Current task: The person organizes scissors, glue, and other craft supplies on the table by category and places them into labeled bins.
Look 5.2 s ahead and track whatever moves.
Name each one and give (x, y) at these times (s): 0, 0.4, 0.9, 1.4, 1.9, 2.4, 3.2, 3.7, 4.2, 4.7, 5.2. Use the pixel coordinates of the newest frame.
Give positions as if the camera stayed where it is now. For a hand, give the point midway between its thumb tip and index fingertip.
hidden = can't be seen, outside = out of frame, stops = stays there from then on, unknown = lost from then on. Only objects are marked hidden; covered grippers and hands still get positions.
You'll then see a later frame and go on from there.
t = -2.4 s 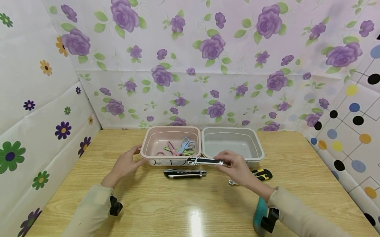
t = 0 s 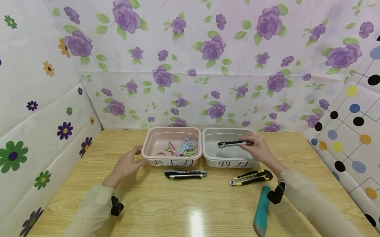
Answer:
slim black and white utility knife: (236, 143) (233, 147) (230, 150) (230, 151) (230, 152) (230, 153) (232, 157) stops
right hand: (235, 142) (232, 145) (229, 148) (230, 148) (231, 149) (232, 149) (234, 147) (236, 149) (244, 160) (256, 177) (260, 192)

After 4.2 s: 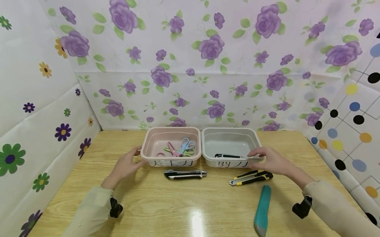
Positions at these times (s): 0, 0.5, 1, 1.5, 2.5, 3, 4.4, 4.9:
teal utility knife: (262, 210) (262, 210) (263, 209) (259, 209) (252, 203) (251, 200) (244, 183) (245, 178)
right hand: (244, 160) (256, 176) (260, 192) (258, 196) (256, 198) (256, 196) (251, 178) (252, 173)

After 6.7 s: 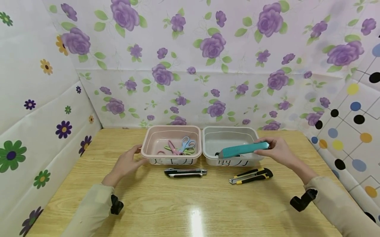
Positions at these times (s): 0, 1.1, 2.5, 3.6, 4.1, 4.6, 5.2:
teal utility knife: (244, 149) (243, 144) (234, 148) (231, 150) (231, 149) (231, 155) (231, 155)
right hand: (251, 147) (248, 142) (238, 144) (234, 148) (235, 147) (239, 142) (249, 147)

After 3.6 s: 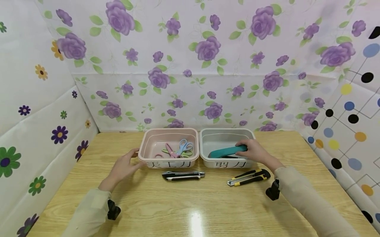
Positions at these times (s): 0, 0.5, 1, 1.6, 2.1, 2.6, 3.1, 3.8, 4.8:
right hand: (232, 150) (232, 148) (236, 144) (246, 148) (262, 153) (267, 165) (261, 171) (256, 173) (257, 173)

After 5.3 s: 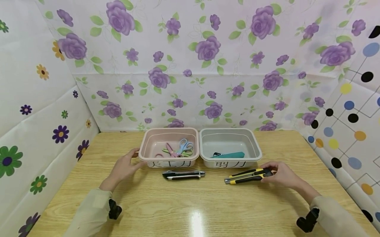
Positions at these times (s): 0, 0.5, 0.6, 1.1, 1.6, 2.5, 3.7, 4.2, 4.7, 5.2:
yellow and black utility knife: (249, 176) (249, 177) (250, 176) (250, 175) (249, 169) (251, 147) (241, 140) (235, 142) (230, 145) (228, 147)
right hand: (256, 173) (257, 173) (257, 173) (258, 171) (257, 165) (258, 145) (246, 138) (241, 139) (235, 141) (232, 143)

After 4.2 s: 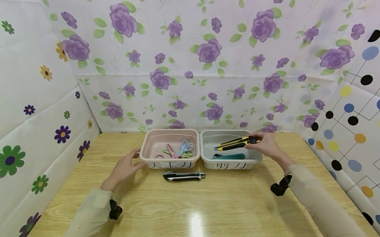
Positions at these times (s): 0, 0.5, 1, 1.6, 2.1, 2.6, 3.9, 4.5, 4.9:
yellow and black utility knife: (236, 143) (231, 146) (228, 149) (227, 148) (227, 148) (228, 147) (224, 152) stops
right hand: (241, 141) (236, 143) (232, 144) (232, 144) (233, 144) (235, 142) (234, 141) (218, 151) (211, 159)

